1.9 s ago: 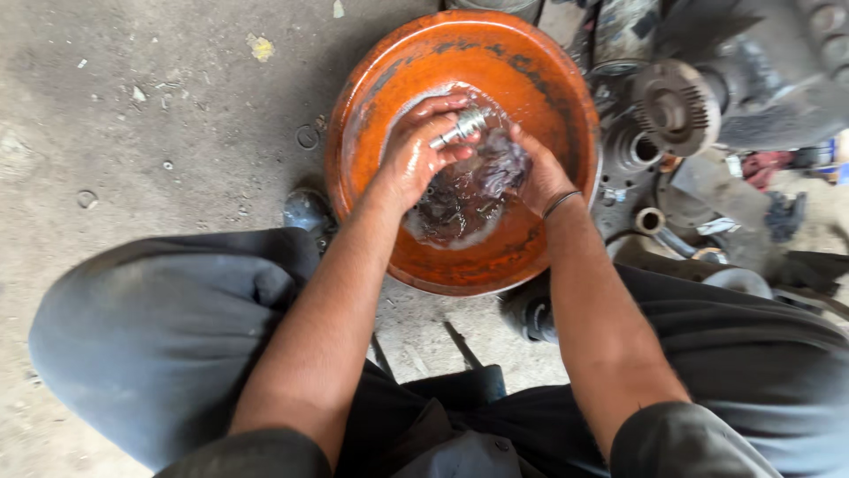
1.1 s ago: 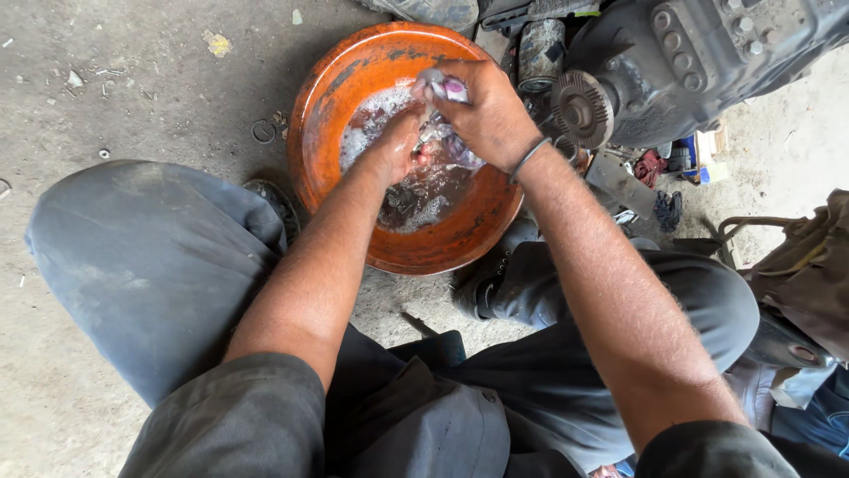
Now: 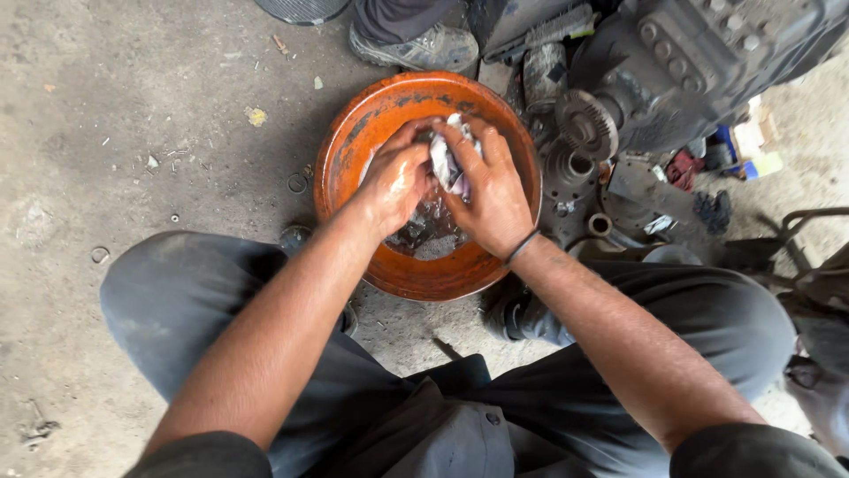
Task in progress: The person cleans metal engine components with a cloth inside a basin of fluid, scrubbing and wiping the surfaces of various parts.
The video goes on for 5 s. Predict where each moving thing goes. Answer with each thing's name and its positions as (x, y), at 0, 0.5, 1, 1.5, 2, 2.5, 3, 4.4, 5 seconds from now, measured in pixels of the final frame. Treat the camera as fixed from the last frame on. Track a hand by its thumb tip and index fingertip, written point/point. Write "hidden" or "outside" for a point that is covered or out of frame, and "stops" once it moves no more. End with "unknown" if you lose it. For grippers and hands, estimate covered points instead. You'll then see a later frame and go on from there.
silver grooved metal piston: hidden (452, 141) (468, 142) (444, 140) (459, 128) (455, 145) (447, 149) (456, 133) (421, 150)
white and purple cloth: (451, 159) (483, 144) (498, 121) (473, 147) (502, 132) (504, 123) (486, 131) (481, 163) (453, 174)
left hand: (432, 144)/(444, 116) (443, 121)/(448, 132) (443, 134)/(456, 112) (432, 132)/(445, 130) (444, 131)/(457, 111) (437, 128)/(452, 135) (439, 128)/(439, 137) (438, 153)/(455, 110) (394, 135)/(413, 148)
right hand: (445, 180)/(448, 121) (458, 162)/(458, 115) (475, 127)/(470, 119) (456, 168)/(456, 122) (475, 147)/(474, 110) (476, 135)/(477, 104) (459, 137)/(462, 110) (479, 152)/(477, 156) (444, 184)/(464, 157)

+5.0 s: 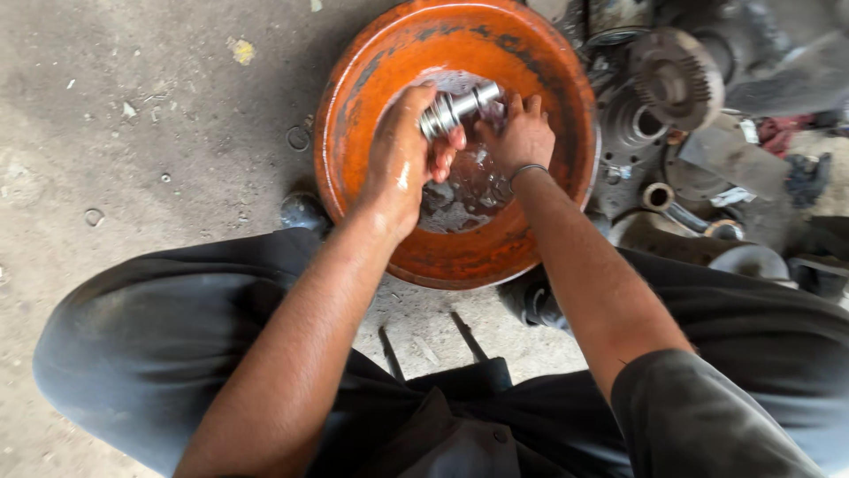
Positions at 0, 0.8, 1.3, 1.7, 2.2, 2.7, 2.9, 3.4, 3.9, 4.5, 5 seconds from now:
silver grooved metal piston: (458, 109) (417, 116) (417, 104) (452, 117) (471, 115) (472, 90) (501, 138) (490, 131) (479, 124) (477, 100) (479, 112)
white and purple cloth: (492, 119) (479, 100) (502, 142) (471, 117) (498, 93) (511, 102) (529, 78) (510, 114) (548, 95) (559, 107) (557, 106)
left hand: (424, 88)/(447, 103) (423, 99)/(430, 105) (415, 86)/(411, 94) (443, 104)/(442, 98) (456, 91)/(454, 96) (472, 94)/(480, 108) (489, 99)/(482, 116) (474, 97)/(469, 98) (476, 93)/(467, 92) (452, 109)/(476, 73) (459, 125)/(461, 93)
right hand: (480, 133)/(508, 98) (475, 141)/(486, 101) (490, 98)/(478, 100) (441, 110)/(431, 89) (480, 68)/(468, 63) (483, 120)/(491, 89) (505, 92)/(502, 74) (488, 134)/(486, 96) (526, 99)/(523, 79) (515, 130)/(525, 83) (507, 137)/(529, 83)

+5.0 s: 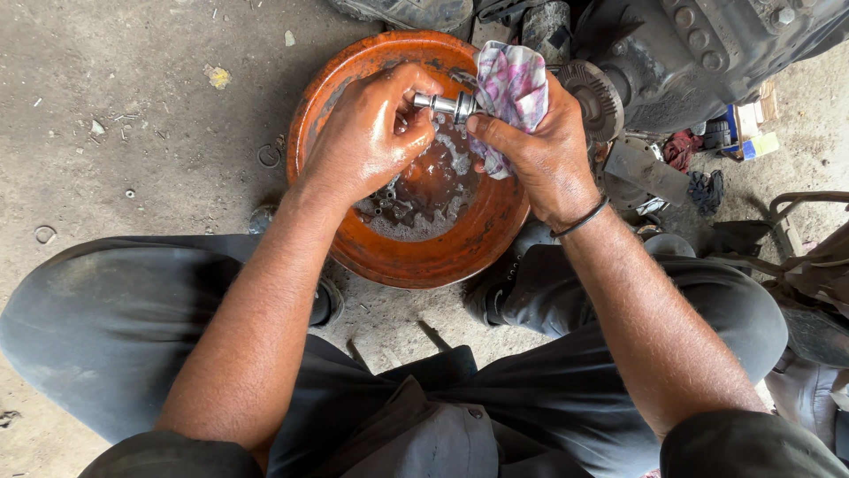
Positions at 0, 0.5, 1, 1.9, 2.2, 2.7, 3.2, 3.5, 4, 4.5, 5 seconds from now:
silver grooved metal piston: (448, 105) (445, 106) (447, 107) (446, 110) (446, 116) (439, 129) (456, 138) (454, 132) (444, 113) (446, 94) (442, 122)
white and purple cloth: (509, 96) (501, 101) (499, 104) (491, 112) (494, 118) (470, 120) (477, 121) (486, 137) (492, 106) (536, 101) (481, 118)
left hand: (432, 118)/(433, 91) (436, 116)/(429, 99) (432, 106)/(429, 98) (435, 103)/(432, 120) (446, 103)/(436, 117) (437, 109)/(431, 106) (450, 124)/(440, 122) (450, 125)/(447, 120) (459, 116)/(455, 116) (421, 84)/(426, 87) (440, 93)/(442, 118)
right hand: (472, 121)/(487, 80) (466, 130)/(480, 76) (467, 131)/(480, 79) (458, 142)/(473, 89) (463, 119)/(470, 89) (460, 118)/(459, 116) (467, 114)/(455, 122) (480, 97)/(461, 111) (482, 103)/(472, 115) (556, 69)/(524, 73) (468, 118)/(467, 90)

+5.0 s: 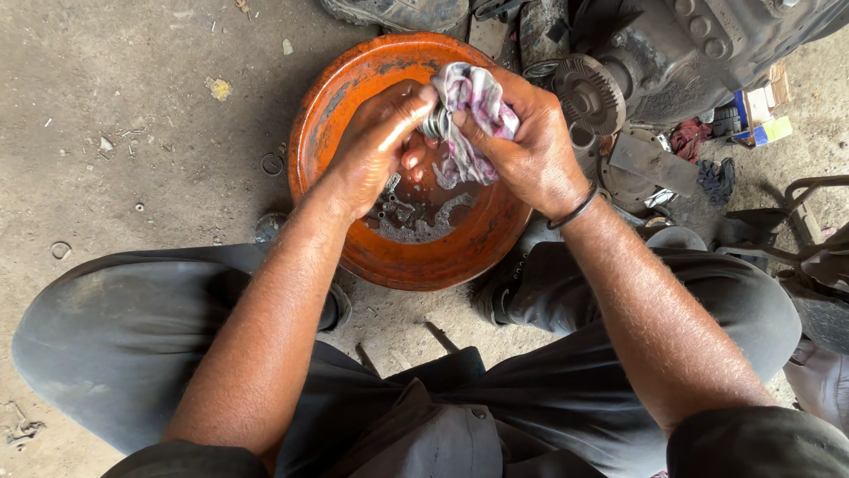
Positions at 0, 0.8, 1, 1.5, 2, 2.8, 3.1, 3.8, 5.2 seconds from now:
silver grooved metal piston: (432, 122) (422, 94) (414, 97) (400, 122) (394, 139) (387, 113) (404, 126) hidden (438, 146)
white and purple cloth: (471, 117) (468, 149) (482, 115) (466, 149) (432, 148) (463, 123) (414, 124) (417, 148) (464, 137)
left hand: (428, 94)/(432, 118) (439, 115)/(427, 75) (436, 114)/(414, 74) (397, 103)/(385, 92) (381, 120)/(358, 120) (362, 98)/(373, 115) (398, 117)/(419, 125) (415, 111)/(430, 139) (411, 98)/(427, 103)
right hand: (457, 117)/(456, 89) (473, 114)/(444, 129) (489, 97)/(469, 94) (457, 162)/(468, 137) (440, 162)/(439, 127) (449, 108)/(450, 88) (389, 123)/(380, 106) (417, 153)/(408, 130) (452, 121)/(438, 128)

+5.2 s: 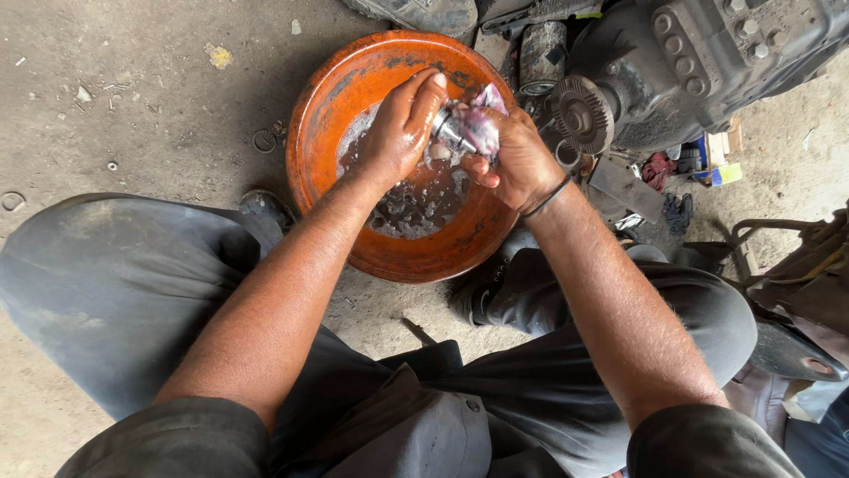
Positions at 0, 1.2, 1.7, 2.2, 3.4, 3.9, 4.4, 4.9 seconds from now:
silver grooved metal piston: (452, 131) (425, 119) (403, 140) (387, 155) hidden (401, 166) (404, 166) (405, 156)
white and purple cloth: (483, 122) (479, 127) (447, 145) (442, 131) (392, 127) (421, 99) (435, 135) (447, 145)
grey metal valve housing with round bore: (398, 207) (398, 207) (398, 207) (398, 207) (407, 160) (411, 149) (400, 145) (409, 139)
left hand: (436, 79)/(447, 90) (409, 76)/(416, 111) (402, 122)/(404, 126) (398, 118)/(389, 127) (388, 121)/(385, 126) (423, 103)/(419, 145) (401, 85)/(421, 125) (404, 87)/(423, 128)
right hand: (475, 105)/(458, 111) (472, 117)/(495, 95) (439, 142)/(462, 134) (440, 162)/(450, 132) (407, 129)/(408, 121) (410, 95)/(410, 96) (454, 114)/(454, 119) (454, 172)/(462, 157)

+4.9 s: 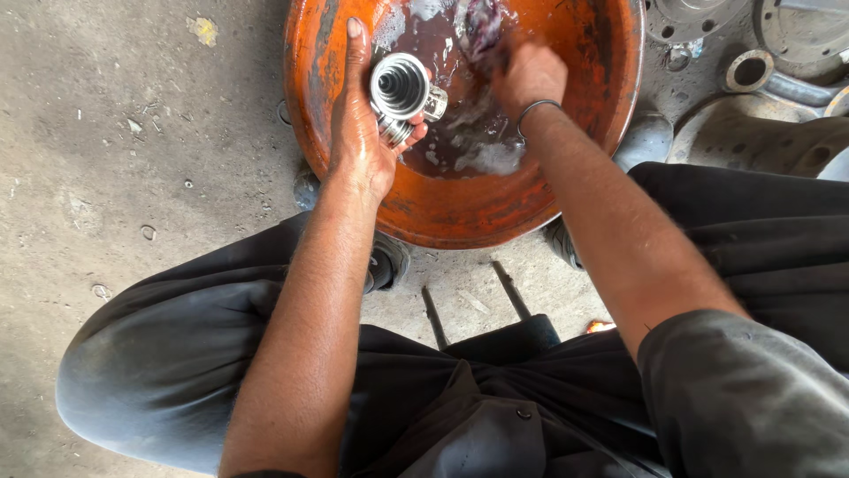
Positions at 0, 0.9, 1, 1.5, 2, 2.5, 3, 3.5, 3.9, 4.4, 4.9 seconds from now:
silver grooved metal piston: (393, 129) (372, 110) (375, 108) hidden hidden hidden (369, 108) (372, 106) (376, 104) (363, 130) (373, 126)
white and purple cloth: (486, 35) (443, 35) (442, 48) (409, 119) (403, 121) (401, 185) (417, 122) (411, 163) (416, 149) (420, 76) (438, 129)
grey metal valve housing with round bore: (403, 88) (390, 47) (393, 42) (400, 69) (405, 62) (388, 57) (399, 48) (408, 67) (401, 43) (406, 61) (425, 34)
left hand: (349, 42)/(411, 70) (336, 19)/(371, 32) (340, 16)/(375, 31) (370, 50)/(378, 26) (380, 39)/(363, 11) (386, 37)/(361, 16) (373, 47)/(374, 18) (394, 43)/(382, 31) (395, 47)/(380, 6) (373, 34)/(412, 53) (386, 60)/(383, 42)
right hand: (504, 71)/(511, 45) (442, 0)/outside (424, 7)/outside (424, 154)/(403, 91) (428, 132)/(419, 99) (401, 158)/(383, 112) (386, 128)/(394, 118) (426, 139)/(429, 113) (410, 122)/(395, 95) (409, 118)/(422, 101) (438, 104)/(426, 80)

